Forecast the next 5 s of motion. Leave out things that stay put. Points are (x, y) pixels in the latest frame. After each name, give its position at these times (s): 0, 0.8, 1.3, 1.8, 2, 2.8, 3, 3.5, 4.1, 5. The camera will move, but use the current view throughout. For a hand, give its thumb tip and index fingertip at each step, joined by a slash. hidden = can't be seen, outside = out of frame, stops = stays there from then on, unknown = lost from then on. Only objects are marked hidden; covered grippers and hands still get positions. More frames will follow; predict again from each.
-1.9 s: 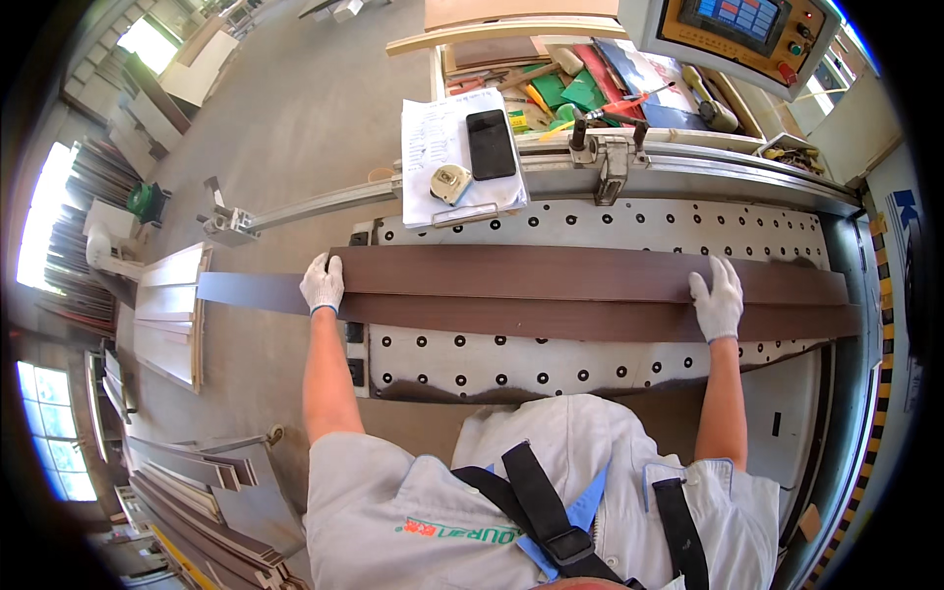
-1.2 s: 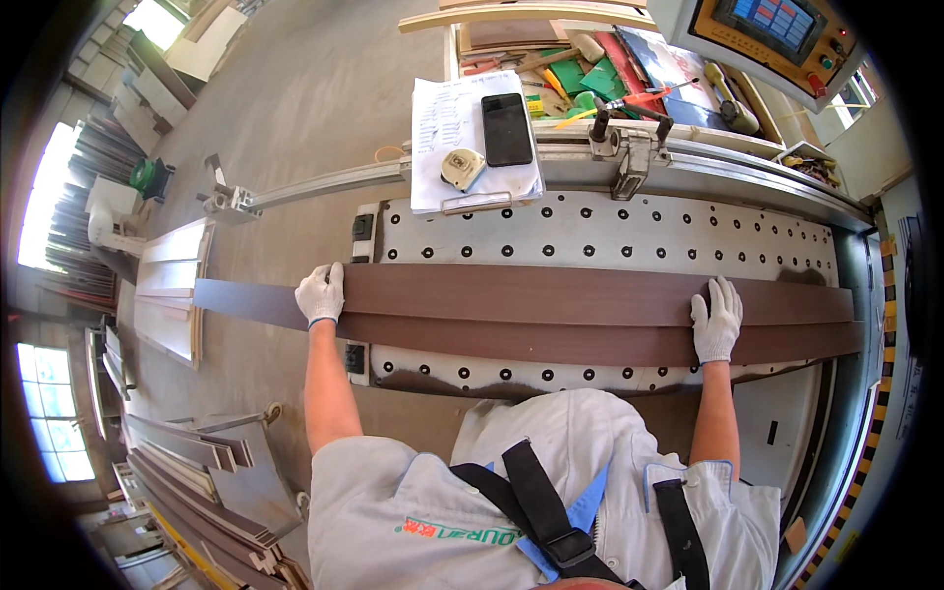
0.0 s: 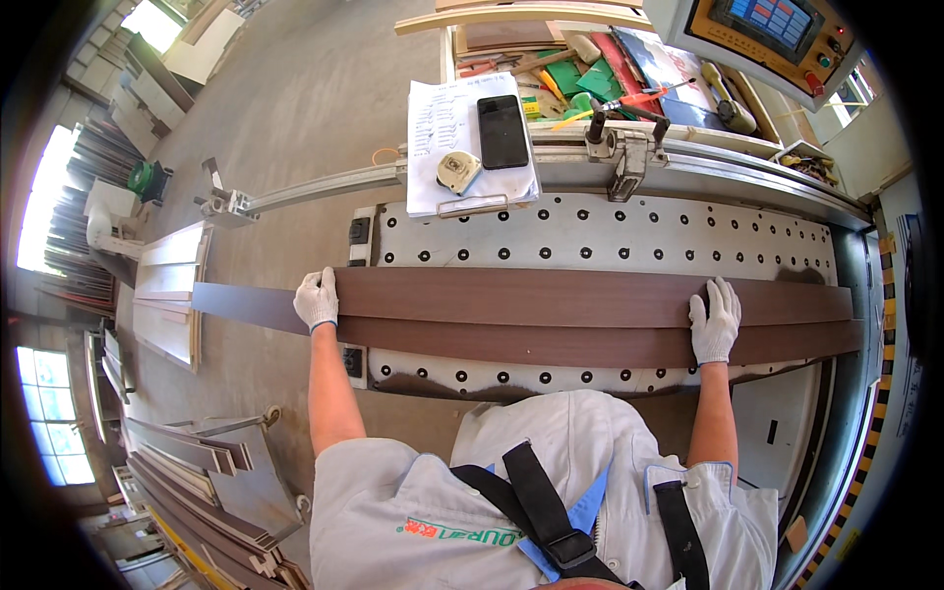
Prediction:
shorter dark brown wooden strip: (565, 296) (585, 299) (574, 310) (574, 310) (574, 310) (734, 293) (795, 280) (720, 281) (718, 277) (798, 300)
long dark brown wooden strip: (484, 341) (484, 341) (484, 341) (484, 341) (484, 341) (484, 341) (484, 341) (484, 341) (484, 341) (676, 342)
cream tape measure: (457, 173) (457, 173) (469, 160) (505, 197) (453, 154) stops
left hand: (328, 266)/(324, 275) (342, 245)/(335, 246) (485, 163)/(471, 149) (522, 203)/(504, 186) (457, 150)/(440, 135) (602, 317)/(607, 260) (625, 309)/(629, 255) (590, 319)/(594, 243) (597, 312)/(598, 242) (539, 357)/(556, 303)

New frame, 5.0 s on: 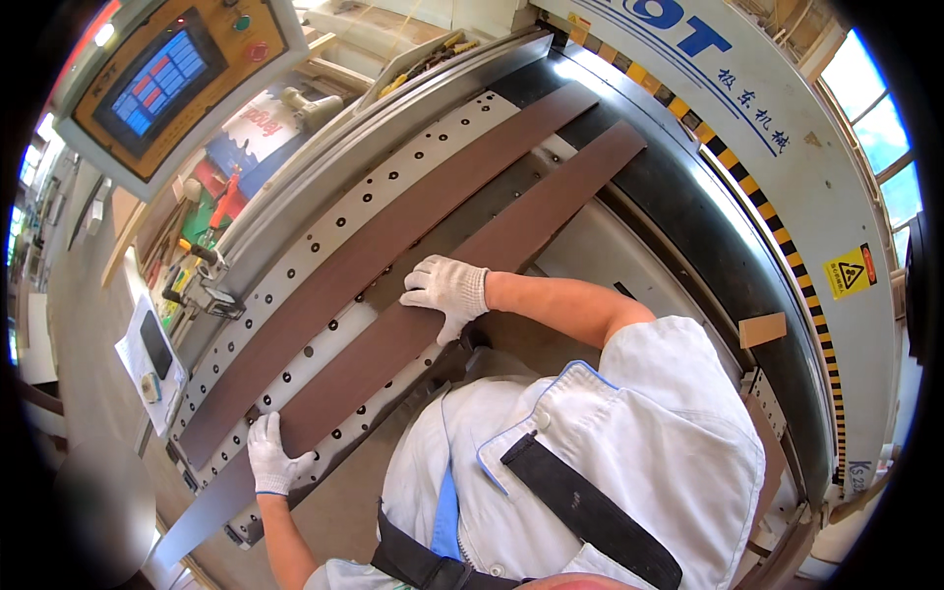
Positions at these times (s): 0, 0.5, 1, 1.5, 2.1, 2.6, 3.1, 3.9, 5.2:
shorter dark brown wooden strip: (339, 276) (339, 276) (349, 271) (441, 331) stops
long dark brown wooden strip: (351, 376) (357, 294) (349, 301) (393, 351) (380, 332) (391, 271) (482, 166) (504, 146) (503, 146)
metal fence stop with black levers: (207, 291) (207, 291) (207, 291) (207, 291) (207, 291) (207, 291) (207, 291) (209, 298) (336, 162)
left hand: (307, 454)/(275, 415) (337, 360)/(306, 323) (320, 381)/(281, 324) (363, 427)/(326, 381) (317, 449)/(288, 407) (379, 340)/(327, 298) (361, 268)/(332, 255) (155, 298)/(156, 293) (324, 195)/(306, 185)
right hand: (446, 336)/(407, 298) (427, 243)/(415, 196) (399, 252)/(401, 208) (454, 327)/(409, 279) (468, 283)/(417, 232) (481, 194)/(433, 170) (435, 234)/(417, 195) (450, 189)/(464, 155) (447, 194)/(461, 158)

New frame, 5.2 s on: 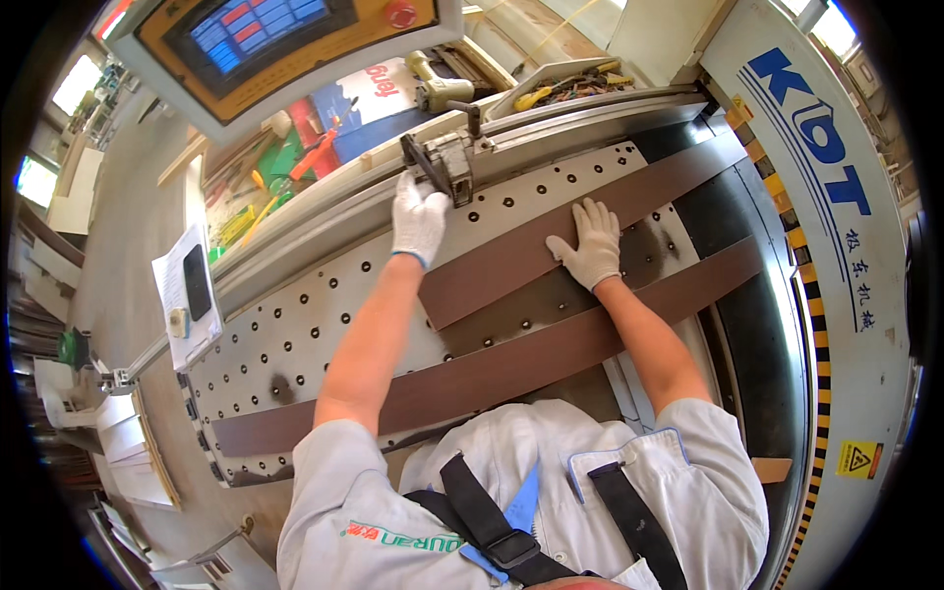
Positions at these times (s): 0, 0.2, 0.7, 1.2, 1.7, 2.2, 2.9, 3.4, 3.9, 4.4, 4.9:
long dark brown wooden strip: (619, 202) (603, 219) (583, 239) stops
metal fence stop with black levers: (450, 162) (441, 169) (423, 182) (378, 201) (399, 191) (400, 190) (400, 186) (401, 188) (396, 189) (396, 183) (406, 177)
left hand: (426, 195)/(409, 172) (393, 191)/(382, 162) (378, 218)/(355, 180) (351, 226)/(343, 201) (365, 217)/(340, 194) (363, 214)/(340, 195) (367, 213)/(365, 180) (366, 212)/(363, 181) (327, 186)/(344, 179) (371, 131)/(371, 136) (316, 127)/(334, 158)
right hand: (552, 240)/(579, 207) (546, 251)/(571, 214) (453, 233)/(451, 189) (413, 238)/(411, 215) (423, 223)/(429, 208) (425, 222)/(430, 207) (425, 222)/(429, 208) (425, 223)/(429, 209) (418, 224)/(422, 213) (416, 224)/(419, 213) (421, 217)/(426, 204)

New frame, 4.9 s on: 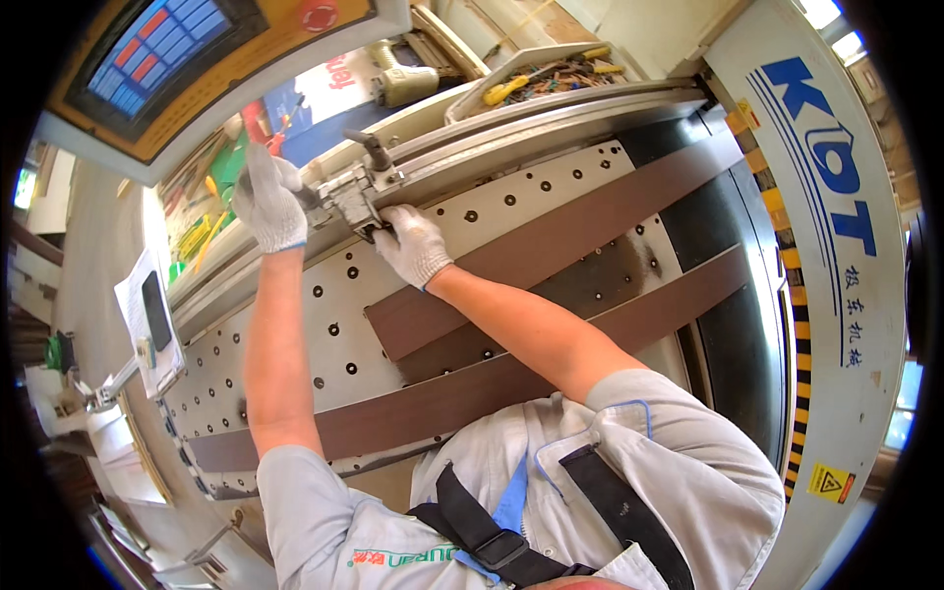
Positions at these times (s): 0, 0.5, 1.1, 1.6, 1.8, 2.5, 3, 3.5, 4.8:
long dark brown wooden strip: (561, 236) (557, 235) (573, 201) (543, 179) (546, 182) (529, 159) (531, 155) (593, 131) (522, 163)
left hand: (247, 151)/(271, 183) (232, 188)/(249, 199) (374, 228)/(363, 240) (371, 244)/(355, 263) (370, 241)/(355, 259) (397, 274)/(375, 258) (470, 242)/(449, 208) (298, 23)/outside (506, 409)/(503, 367)
right hand: (377, 231)/(383, 215) (484, 315)/(462, 256) (520, 265)/(509, 206) (492, 231)/(488, 185) (491, 232)/(487, 184) (551, 191)/(591, 168) (575, 202)/(614, 175) (563, 190)/(608, 165) (562, 189)/(608, 163)

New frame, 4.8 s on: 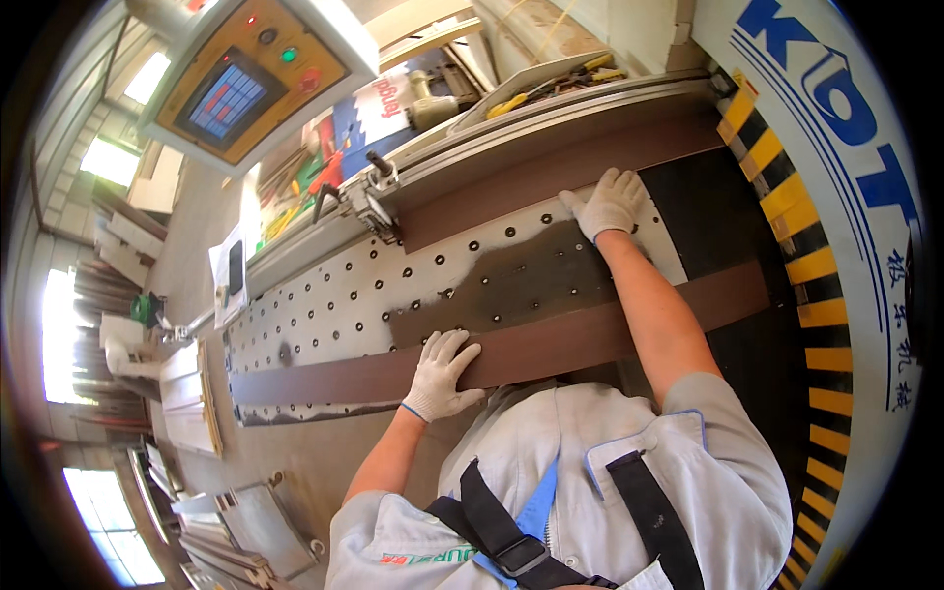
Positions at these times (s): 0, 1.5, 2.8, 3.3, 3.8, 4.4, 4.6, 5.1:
long dark brown wooden strip: (553, 177) (555, 179) (555, 172) (551, 167) (536, 169) stops
left hand: (481, 391)/(478, 346) (491, 385)/(476, 337) (496, 385)/(477, 337) (450, 372)/(432, 337) (278, 320)/(263, 313) (238, 294)/(233, 292) (235, 301)/(226, 297) (398, 348)/(390, 331)
right hand: (568, 194)/(619, 168) (574, 190)/(623, 167) (578, 188)/(624, 167) (498, 220)/(510, 182) (437, 235)/(462, 195) stops

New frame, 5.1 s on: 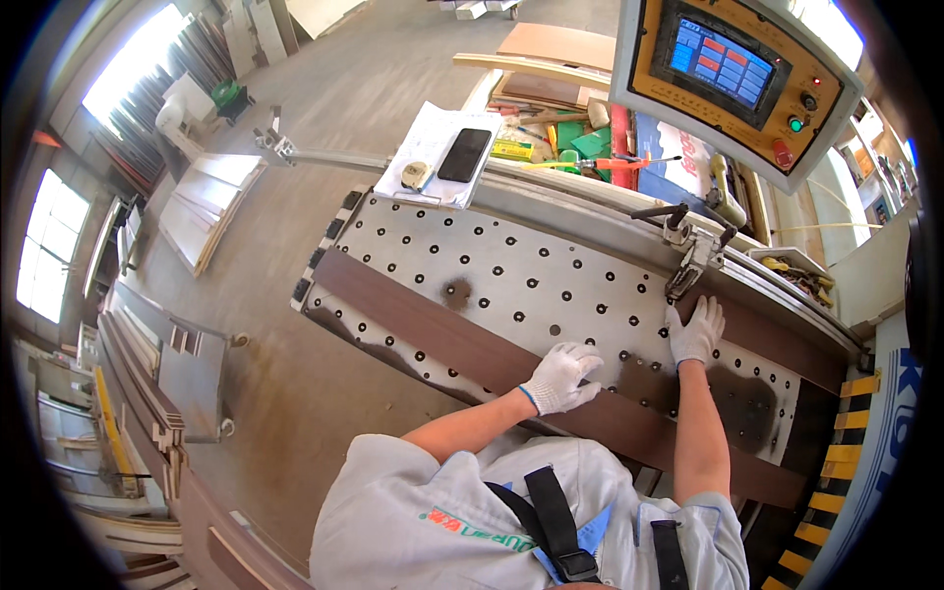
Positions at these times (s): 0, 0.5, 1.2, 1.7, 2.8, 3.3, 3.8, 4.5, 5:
long dark brown wooden strip: (771, 332) (771, 342) (755, 371) (695, 352) (736, 376) (765, 365) (761, 347) (768, 344) (768, 352)
dark brown wooden offcut: hidden hidden hidden hidden hidden (836, 426) (814, 407) (812, 401) (809, 413)
left hand: (594, 385)/(598, 364) (591, 385)/(595, 366) (595, 385)/(597, 369) (615, 330)/(633, 305) (679, 396)/(694, 343) (735, 383)/(749, 348) (763, 369)/(771, 342) (752, 359)/(755, 327) (738, 362)/(754, 321)
right hand: (672, 311)/(705, 296) (669, 316)/(700, 300) (664, 364)/(671, 309) (689, 401)/(738, 333) (838, 374)/(846, 376) (812, 413)/(818, 413) (757, 425)/(778, 391) (742, 411)/(764, 383) (768, 396)/(767, 388)

